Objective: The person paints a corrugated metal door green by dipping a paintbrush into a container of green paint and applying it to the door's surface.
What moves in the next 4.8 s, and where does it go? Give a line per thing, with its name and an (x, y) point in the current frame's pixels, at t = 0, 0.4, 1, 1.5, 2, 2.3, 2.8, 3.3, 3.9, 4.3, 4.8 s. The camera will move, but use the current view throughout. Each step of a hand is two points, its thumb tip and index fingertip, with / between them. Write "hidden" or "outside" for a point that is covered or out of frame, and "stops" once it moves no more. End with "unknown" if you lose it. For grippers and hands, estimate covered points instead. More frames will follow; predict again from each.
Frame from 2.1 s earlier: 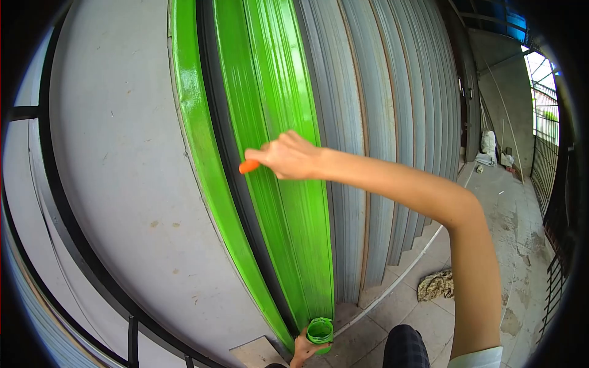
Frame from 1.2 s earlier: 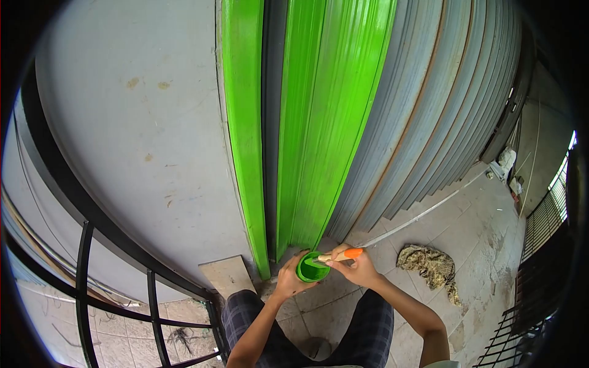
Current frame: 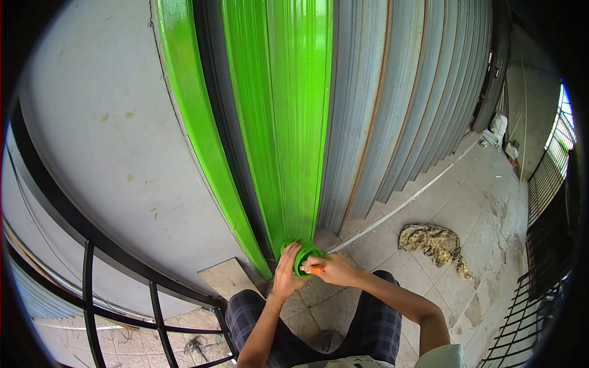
paintbrush with orange-tipped handle: (311, 268) (312, 266) (321, 254) (327, 246) (331, 246) (329, 166) (267, 60) (274, 113) (268, 80) (255, 51) outside
small green paint container: (305, 259) (305, 260) (305, 259) (307, 254) (301, 254) (297, 255) (294, 254) (292, 254) stops
left hand: (309, 269)/(299, 245) (312, 268)/(300, 244) (313, 267)/(296, 242) (314, 265)/(294, 241) (310, 267)/(288, 243) (309, 268)/(284, 244) (305, 268)/(281, 244) (302, 269)/(278, 245) (300, 268)/(279, 246) stops
right hand: (311, 269)/(308, 267) (309, 270)/(309, 265) (315, 259)/(317, 252) (319, 246)/(325, 242) (331, 240)/(336, 239) (323, 171)/(326, 165) (284, 61)/(265, 57) (286, 106)/(275, 107) (275, 82)/(262, 79) (266, 46)/(251, 43) outside

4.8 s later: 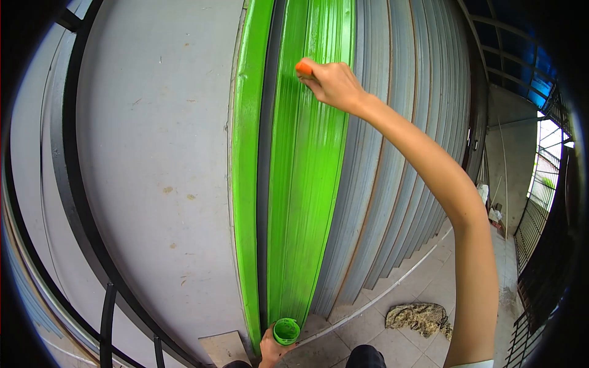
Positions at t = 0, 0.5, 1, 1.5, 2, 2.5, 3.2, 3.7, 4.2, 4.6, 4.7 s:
paintbrush with orange-tipped handle: (306, 72) (296, 98) (293, 232) (290, 226) (298, 195) (290, 212) (291, 205) (293, 284) (305, 329) (302, 340) (301, 342)
right hand: (300, 87)/(298, 81) (296, 107)/(290, 101) (300, 225)/(286, 223) (286, 228)/(287, 226) (301, 198)/(299, 198) (299, 217)/(287, 213) (297, 209)/(287, 207) (295, 281)/(291, 279) (304, 333)/(302, 330) (303, 341)/(297, 339) (301, 343)/(297, 342)

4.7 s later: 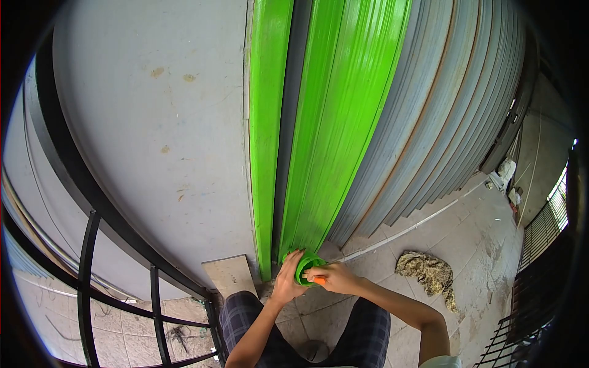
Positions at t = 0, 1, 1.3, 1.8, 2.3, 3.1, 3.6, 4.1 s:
paintbrush with orange-tipped handle: (314, 278) (323, 258) (331, 258) (319, 268) (318, 268) (332, 122) (328, 129) (315, 176)
small green paint container: (307, 269) (307, 263) (306, 263) (304, 263) (300, 263) stops
right hand: (313, 278)/(309, 277) (314, 259)/(318, 256) (325, 254)/(330, 253) (315, 270)/(317, 268) (317, 271)/(320, 272) (329, 127)/(336, 129) (334, 132)/(329, 132) (316, 176)/(314, 173)

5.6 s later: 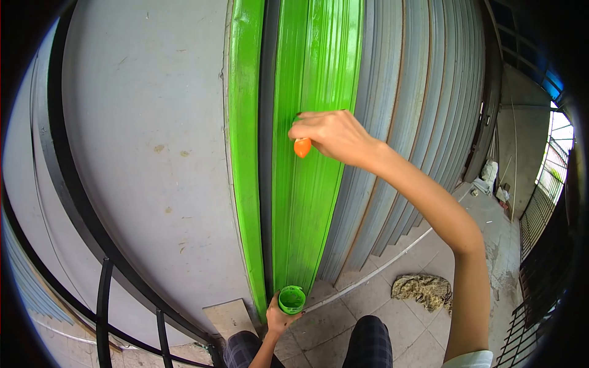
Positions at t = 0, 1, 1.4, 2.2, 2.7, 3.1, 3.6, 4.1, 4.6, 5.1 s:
paintbrush with orange-tipped handle: (302, 136) (335, 152) (324, 146) (326, 134) (336, 154) (330, 184) (330, 190) (311, 172) (308, 166) (338, 159)
right hand: (310, 141)/(304, 140) (331, 151)/(327, 147) (316, 148)/(316, 148) (322, 134)/(321, 135) (329, 161)/(330, 163) (324, 184)/(325, 187) (321, 196)/(325, 188) (303, 181)/(309, 170) (304, 167)/(309, 161) (334, 162)/(335, 159)

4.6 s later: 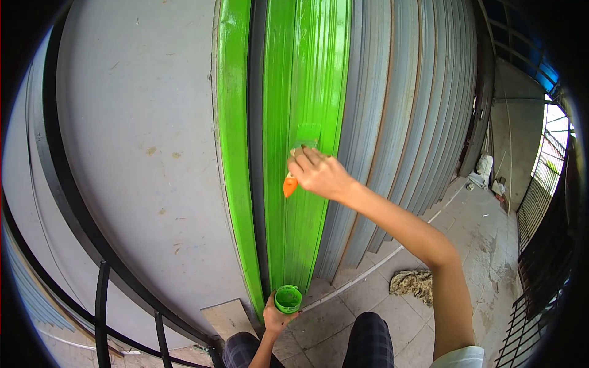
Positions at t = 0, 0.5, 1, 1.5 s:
paintbrush with orange-tipped handle: (298, 164) (328, 156) (315, 216) (309, 255)
right hand: (295, 165)/(299, 159) (324, 159)/(325, 156) (318, 218)/(317, 216) (309, 251)/(310, 250)

